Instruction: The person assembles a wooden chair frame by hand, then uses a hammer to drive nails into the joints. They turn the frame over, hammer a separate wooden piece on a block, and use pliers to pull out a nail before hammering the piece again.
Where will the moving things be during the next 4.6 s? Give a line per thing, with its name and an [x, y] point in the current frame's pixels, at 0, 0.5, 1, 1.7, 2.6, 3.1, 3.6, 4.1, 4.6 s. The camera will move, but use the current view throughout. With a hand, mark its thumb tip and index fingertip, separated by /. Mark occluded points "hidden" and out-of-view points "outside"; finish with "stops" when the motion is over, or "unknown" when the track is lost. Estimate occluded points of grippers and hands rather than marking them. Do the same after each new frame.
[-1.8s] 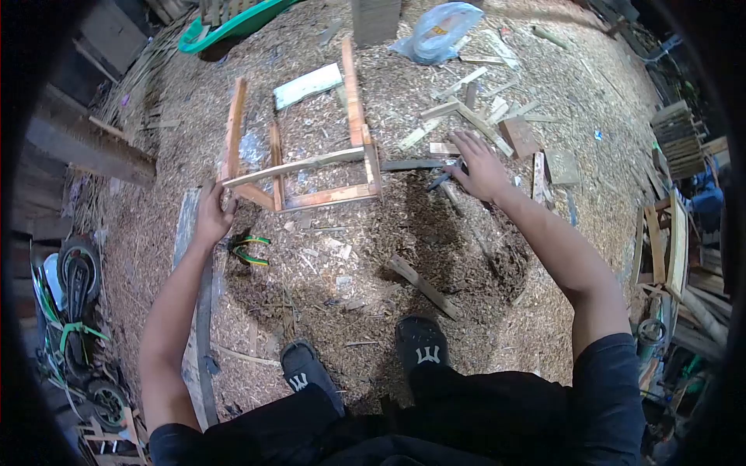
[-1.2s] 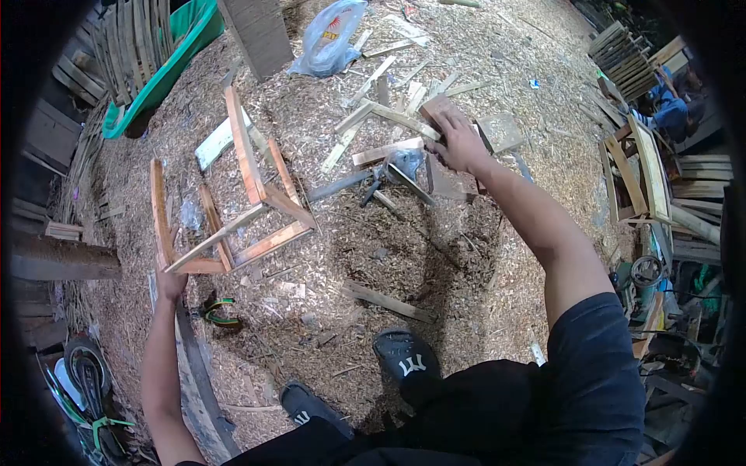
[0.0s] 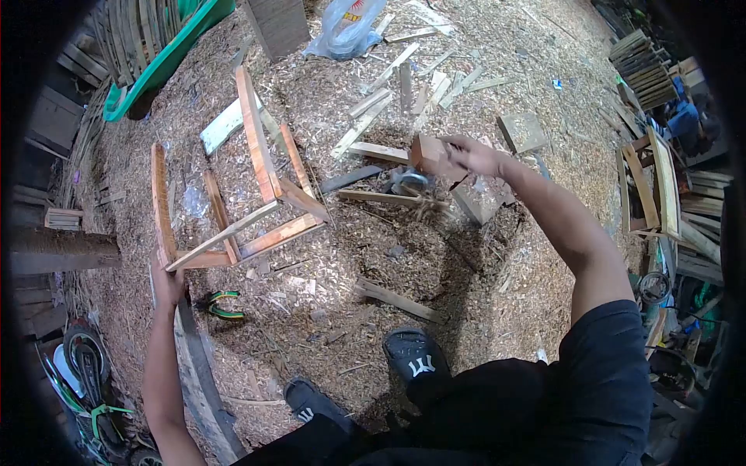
wooden chair frame: [233, 198] [236, 199] [237, 192] [235, 195] [216, 204] [246, 226] stops
left hand: [178, 266]/[167, 245] [178, 274]/[173, 264] [174, 272]/[162, 255] [142, 226]/[159, 215] [170, 255]/[153, 231] [233, 293]/[227, 285] [232, 293]/[231, 287] stops
right hand: [448, 159]/[440, 137] [435, 120]/[420, 105] [445, 129]/[439, 126] [439, 132]/[436, 125] [276, 214]/[269, 190] [314, 255]/[318, 236] [325, 251]/[324, 242] [323, 250]/[321, 242] [328, 255]/[322, 240]

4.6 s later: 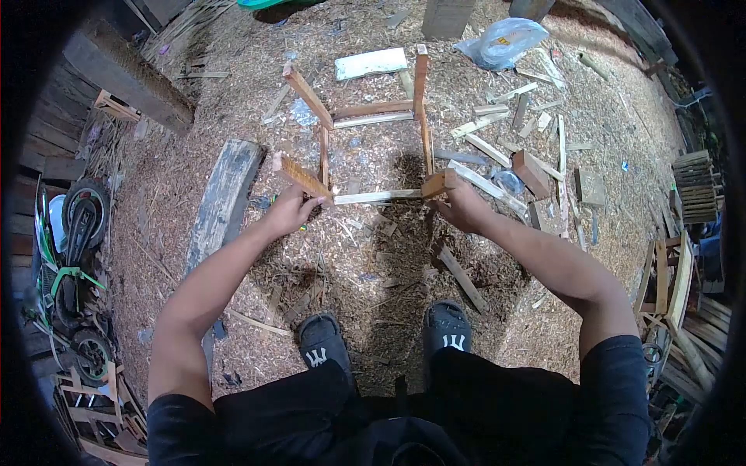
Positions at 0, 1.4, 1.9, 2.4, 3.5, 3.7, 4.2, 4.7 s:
dark brown wooden slat: [462, 278] [462, 278] [462, 278] [462, 278] [463, 283] [459, 249] [472, 243] [472, 243]
left hand: [322, 199]/[324, 195] [326, 200]/[322, 194] [324, 201]/[318, 192] [318, 198]/[307, 192] [327, 204]/[321, 195] [324, 196]/[320, 189] [318, 195]/[315, 185] [316, 195]/[311, 188]
right hand: [430, 204]/[430, 189] [434, 201]/[431, 178] [437, 200]/[433, 176] [433, 204]/[431, 182] [448, 257]/[458, 245] [456, 225]/[451, 215] [484, 195]/[484, 186] [487, 192]/[488, 187]

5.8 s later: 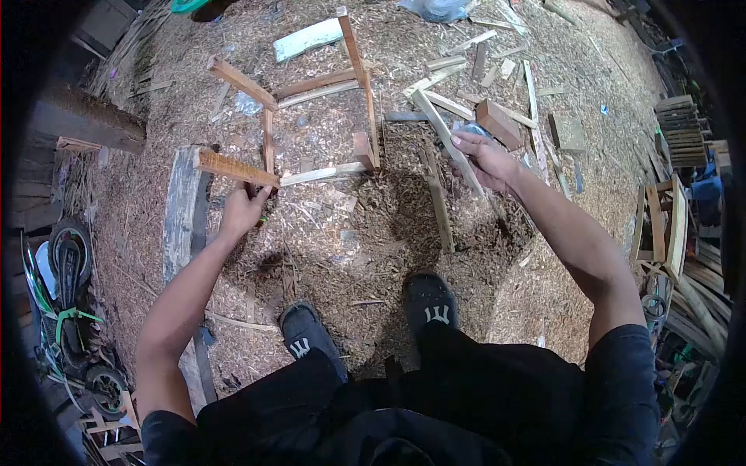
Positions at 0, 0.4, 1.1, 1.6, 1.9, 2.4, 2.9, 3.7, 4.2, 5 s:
pale wooden slat: [449, 142] [454, 161] [445, 182] [423, 172] [422, 171] [438, 157] [448, 159] [404, 191] [258, 314] [191, 350]
wooden-handled hammer: hidden hidden [478, 169] [478, 169] [477, 172] [518, 184] [548, 158] [511, 150] [508, 88] [199, 261]
flat square wood block: [522, 170] [522, 170] [522, 170] [522, 170] [522, 170] [522, 170] [522, 170] [467, 173] [472, 136] [225, 289]
left hand: [268, 186]/[256, 192] [336, 223]/[325, 226] [432, 194]/[431, 188] [408, 196]/[404, 187] [408, 194]/[403, 186] [415, 180]/[414, 171] [424, 177]/[424, 167] [373, 217]/[378, 207] [251, 327]/[260, 316] [200, 360]/[200, 353]
right hand: [455, 139]/[441, 134] [457, 164]/[446, 155] [466, 196]/[462, 195] [494, 211]/[501, 198] [489, 211]/[495, 204] [514, 226]/[505, 229] [532, 174]/[538, 181] [495, 185]/[498, 195] [518, 158]/[504, 148] [222, 286]/[229, 282]

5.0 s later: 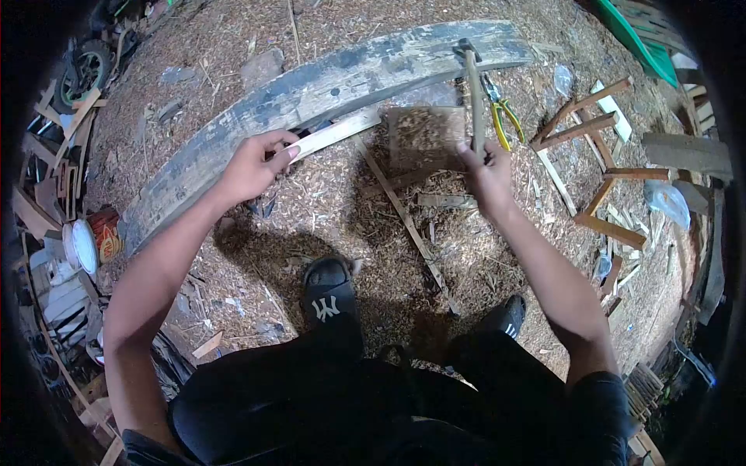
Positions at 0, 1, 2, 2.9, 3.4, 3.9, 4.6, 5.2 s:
pale wooden slat: [329, 136] [404, 151] [406, 155] [406, 156] [408, 156] [411, 154] [411, 154] [426, 140]
wooden-handled hammer: [477, 105] [504, 174] [437, 185] [444, 179] [443, 179] [433, 179] [434, 179] [484, 164]
left hand: [294, 151]/[298, 144] [383, 162]/[382, 151] [391, 173]/[385, 161] [392, 167]/[388, 157] [395, 171]/[387, 165] [398, 168]/[387, 164] [397, 171]/[388, 164] [410, 150]/[421, 142]
right hand: [462, 145]/[464, 150] [497, 222]/[497, 222] [463, 229]/[462, 204] [457, 231]/[457, 201] [453, 231]/[454, 201] [448, 231]/[449, 204] [437, 234]/[444, 204] [500, 224]/[499, 186]

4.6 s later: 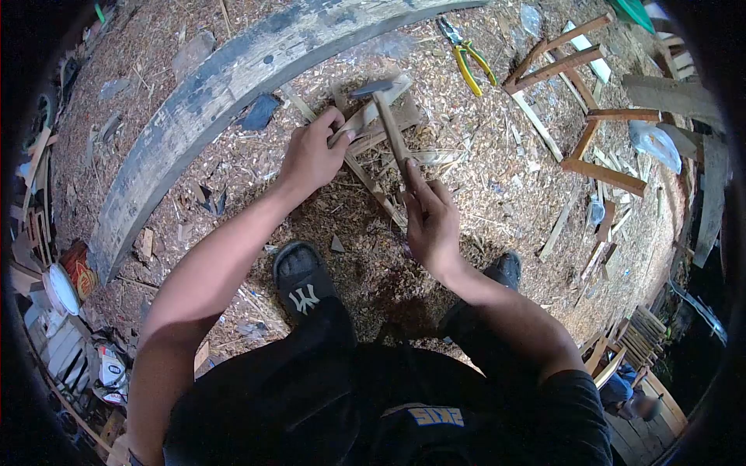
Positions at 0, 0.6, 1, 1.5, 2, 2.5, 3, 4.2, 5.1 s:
pale wooden slat: [366, 112] [381, 93] stops
wooden-handled hammer: [394, 134] [453, 111] [455, 93] [457, 95] [453, 103] [464, 82] [462, 78] [452, 100] [450, 102]
left hand: [352, 133]/[341, 128] [363, 106]/[375, 96] [361, 104]/[372, 94] [362, 107]/[369, 98] [361, 106]/[367, 102] [354, 111]/[359, 106] [357, 108]/[370, 95] [355, 113]/[370, 101] [362, 110]/[376, 100]
right hand: [409, 198]/[411, 163] [481, 177]/[475, 133] [492, 171]/[479, 120] [496, 173]/[482, 122] [495, 176]/[479, 126] [502, 171]/[489, 118] [496, 167]/[485, 117] [494, 173]/[478, 126] [497, 171]/[478, 121]

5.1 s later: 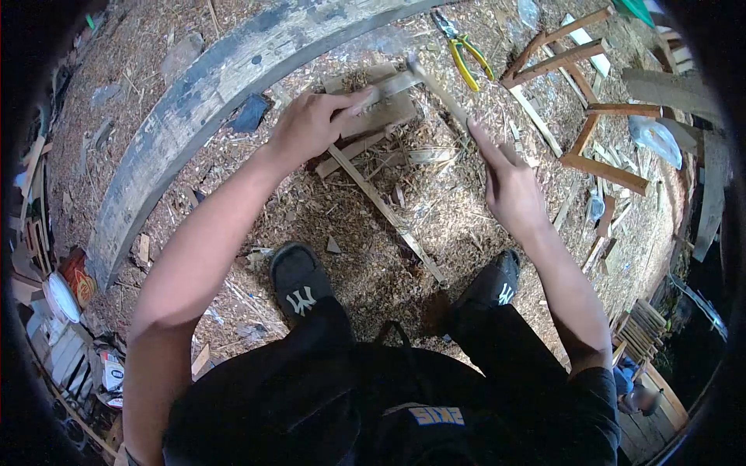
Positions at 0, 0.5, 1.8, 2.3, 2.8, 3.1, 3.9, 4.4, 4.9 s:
wooden-handled hammer: [445, 99] [453, 80] [448, 94] [466, 83] [452, 92] [450, 91] [446, 107] [470, 93] [462, 88]
left hand: [355, 109]/[369, 97] [355, 107]/[367, 93] [355, 108]/[366, 98] [352, 112]/[360, 102] [354, 114]/[364, 103] [355, 115]/[356, 114] [356, 112]/[368, 94] [352, 112]/[365, 94] [356, 113]/[361, 102]
right hand: [495, 170]/[475, 119] [488, 165]/[479, 118] [488, 164]/[480, 120] [494, 163]/[489, 117] [486, 166]/[478, 121] [484, 163]/[476, 119] [482, 170]/[471, 134] [486, 166]/[487, 126] [482, 163]/[478, 119]

